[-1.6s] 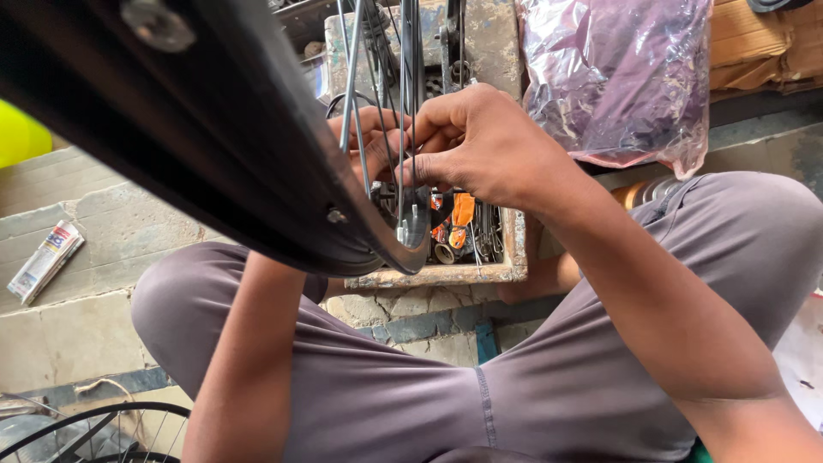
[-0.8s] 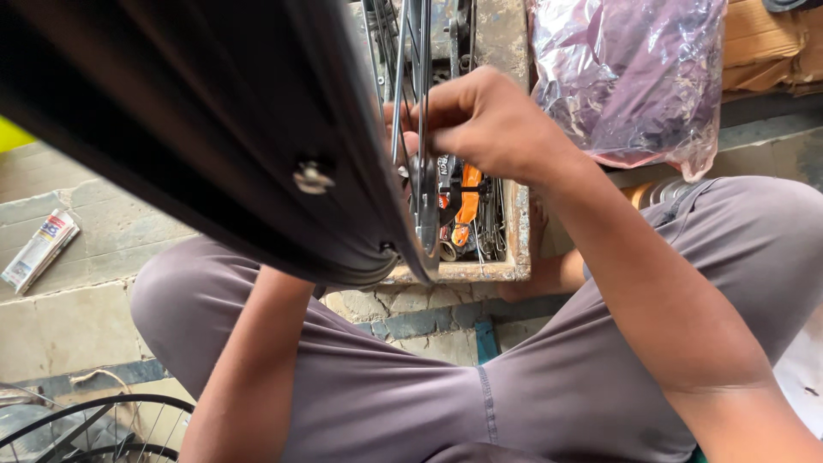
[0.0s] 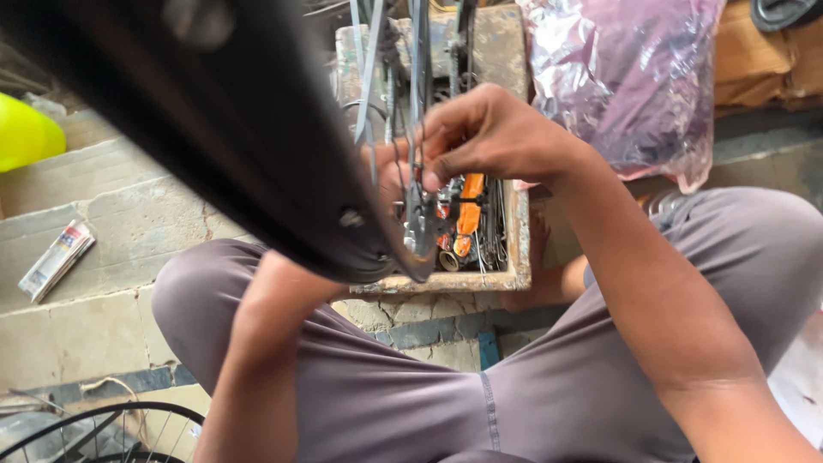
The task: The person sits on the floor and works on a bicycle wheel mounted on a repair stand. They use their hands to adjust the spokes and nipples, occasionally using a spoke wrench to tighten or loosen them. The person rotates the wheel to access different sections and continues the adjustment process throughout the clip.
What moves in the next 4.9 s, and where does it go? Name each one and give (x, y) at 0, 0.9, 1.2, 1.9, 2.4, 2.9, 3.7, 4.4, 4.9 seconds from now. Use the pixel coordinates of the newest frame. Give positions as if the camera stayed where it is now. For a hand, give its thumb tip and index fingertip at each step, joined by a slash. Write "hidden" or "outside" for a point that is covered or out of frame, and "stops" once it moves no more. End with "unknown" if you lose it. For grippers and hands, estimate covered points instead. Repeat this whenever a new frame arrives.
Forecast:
black bicycle wheel: (270, 135) (260, 145) (279, 146) (327, 138) (353, 123) (291, 135) (401, 139) (328, 138) (294, 146)
round metal spoke wrench: (422, 161) (420, 167) (417, 166) (434, 155) (447, 73) (419, 159) (444, 153) (468, 146) (423, 159)
left hand: (399, 188)/(402, 158) (404, 143)/(407, 134) (406, 127)/(404, 126) (408, 175)/(409, 165) (376, 162)/(382, 151) (412, 143)/(414, 135) (378, 139)/(393, 126) (378, 187)/(376, 156) (411, 138)/(408, 134)
right hand: (432, 181)/(416, 159) (431, 182)/(420, 164) (433, 175)/(423, 155) (432, 167)/(433, 148) (446, 86)/(446, 65) (425, 164)/(424, 148) (439, 165)/(442, 137) (464, 140)/(460, 123) (432, 165)/(423, 143)

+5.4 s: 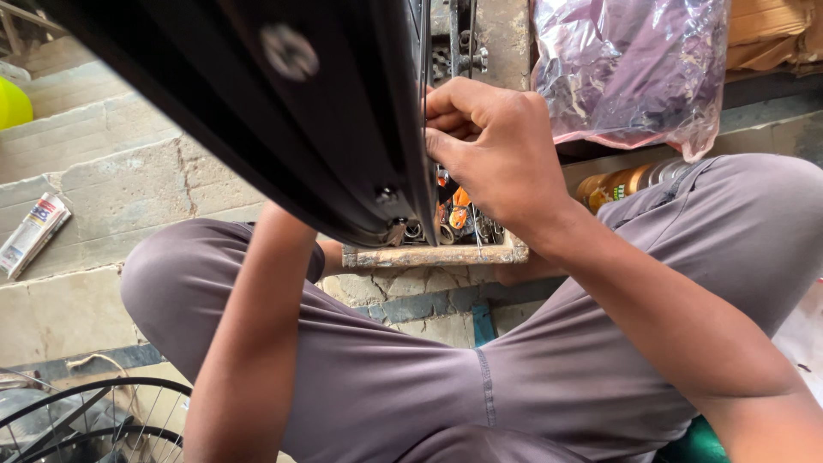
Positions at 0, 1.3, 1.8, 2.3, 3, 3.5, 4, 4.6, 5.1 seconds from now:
black bicycle wheel: (302, 109) (311, 103) (270, 107) (290, 104) (277, 111) (277, 107) (257, 94) (266, 100) (227, 110)
round metal spoke wrench: hidden (439, 126) (412, 133) (417, 106) (427, 132) (426, 136) (413, 130) (451, 118) (411, 135)
left hand: (383, 113)/(387, 100) (395, 119)/(397, 105) (410, 91)/(407, 95) (399, 120)/(402, 120) (298, 78)/(310, 82) (375, 102)/(381, 101) (386, 95)/(394, 97) (420, 124)/(420, 111) (397, 99)/(394, 86)
right hand: (420, 130)/(413, 109) (445, 139)/(445, 117) (417, 139)/(423, 123) (415, 109)/(419, 93) (442, 138)/(434, 127) (437, 123)/(437, 118) (417, 159)/(406, 125) (455, 142)/(440, 96) (428, 156)/(401, 116)

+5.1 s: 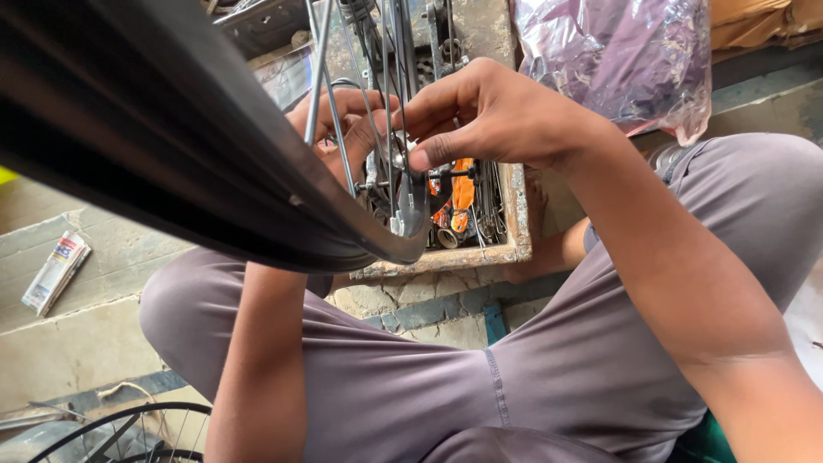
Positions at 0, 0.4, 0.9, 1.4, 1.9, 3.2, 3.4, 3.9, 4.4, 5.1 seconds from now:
black bicycle wheel: (225, 141) (220, 152) (198, 196) (198, 177) (220, 167) (284, 131) (295, 127) (278, 119) (277, 125) (209, 144)
round metal spoke wrench: (404, 147) (400, 147) (399, 121) (395, 145) (402, 144) (417, 144) (424, 127) (414, 145) (412, 116) (445, 90)
left hand: (386, 113)/(383, 101) (397, 119)/(398, 112) (393, 122)/(386, 89) (389, 127)/(388, 121) (388, 113)/(395, 113) (414, 128)/(400, 118) (409, 115)/(396, 110) (404, 117)/(393, 115) (397, 161)/(394, 130) (394, 163)/(391, 152)
right hand: (421, 166)/(393, 129) (417, 169)/(396, 145) (401, 139)/(388, 124) (412, 150)/(405, 123) (410, 157)/(408, 133) (428, 151)/(438, 141) (422, 122)/(438, 116) (414, 154)/(409, 134) (423, 128)/(415, 101) (443, 96)/(447, 51)

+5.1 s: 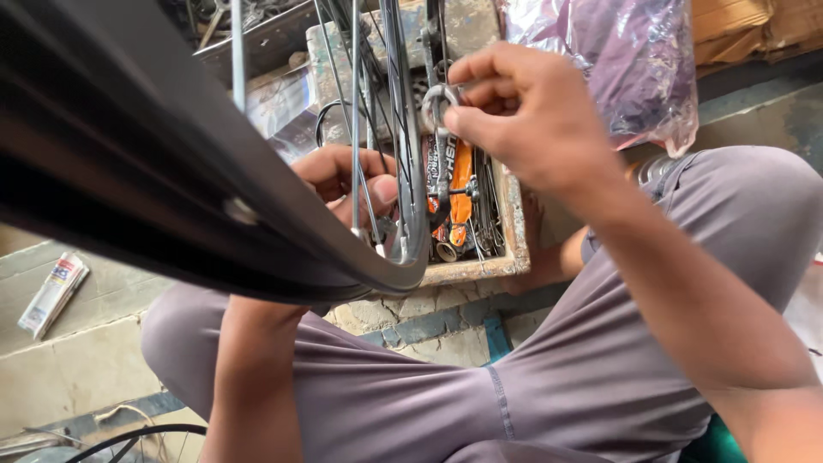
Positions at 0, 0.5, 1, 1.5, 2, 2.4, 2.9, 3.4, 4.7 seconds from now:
black bicycle wheel: (212, 167) (210, 174) (266, 150) (327, 129) (294, 145) (317, 138) (259, 153) (290, 147) (393, 136)
round metal spoke wrench: (441, 109) (408, 156) (406, 160) (416, 140) (415, 150) (430, 112) (412, 156) (412, 148) hidden
left hand: (393, 181)/(390, 170) (386, 146)/(388, 134) (395, 125)/(384, 132) (394, 143)/(393, 134) (401, 130)/(405, 131) (339, 138)/(347, 122) (394, 126)/(391, 125) (411, 146)/(389, 154) (391, 153)/(388, 130)
right hand: (439, 115)/(442, 73) (414, 168)/(407, 141) (415, 175)/(411, 160) (422, 148)/(402, 135) (430, 157)/(424, 138) (416, 105)/(409, 93) (420, 164)/(419, 143) (397, 151)/(400, 151) (415, 157)/(403, 114)

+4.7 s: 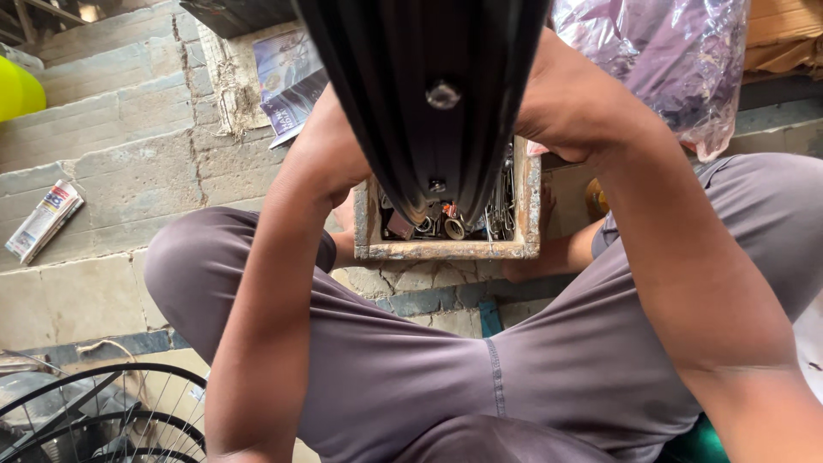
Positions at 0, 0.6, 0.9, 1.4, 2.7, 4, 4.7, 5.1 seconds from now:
black bicycle wheel: (424, 96) (356, 98) (368, 99) (387, 83) (602, 17) (564, 25) (547, 21) (537, 35)
round metal spoke wrench: hidden hidden hidden (529, 25) hidden (565, 63) (566, 66) (575, 62)
left hand: (418, 115)/(418, 92) (398, 137)/(399, 116) (419, 139)/(412, 118) (423, 132)/(432, 99) (402, 179)/(400, 125) (447, 82)/(404, 139) (451, 65)/(410, 124) (463, 52)/(420, 104)
right hand: (447, 120)/(440, 73) (454, 144)/(459, 132) (448, 130)/(429, 109) (545, 20)/(551, 12) (549, 43)/(536, 30) (567, 58)/(540, 49) (558, 64)/(547, 53) (568, 57)/(550, 49)

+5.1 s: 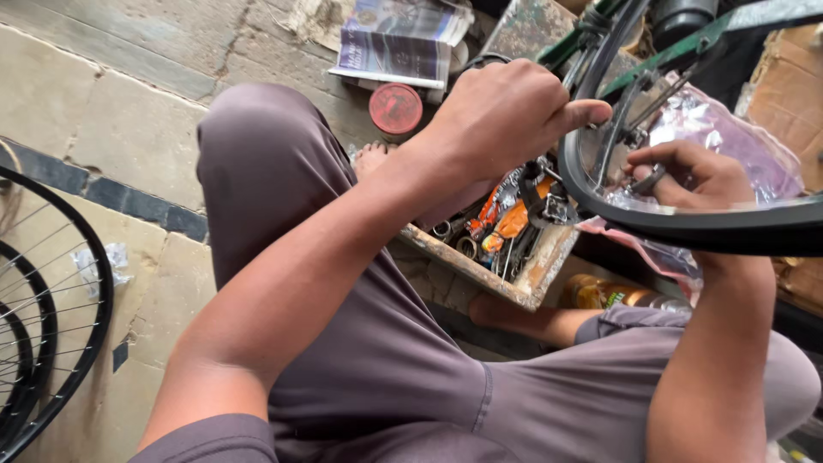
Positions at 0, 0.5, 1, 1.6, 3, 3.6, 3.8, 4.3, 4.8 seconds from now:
black bicycle wheel: (675, 141) (679, 145) (693, 137) (687, 135) (686, 134) (693, 210) (692, 182) (687, 141) (686, 143)
left hand: (612, 114)/(531, 129) (649, 43)/(664, 50) (745, 1)/(654, 110) (586, 111)/(534, 111) (629, 79)/(552, 100) (806, 117)/outside (734, 110)/(742, 98) (692, 65)/(617, 95) (698, 38)/(644, 69)

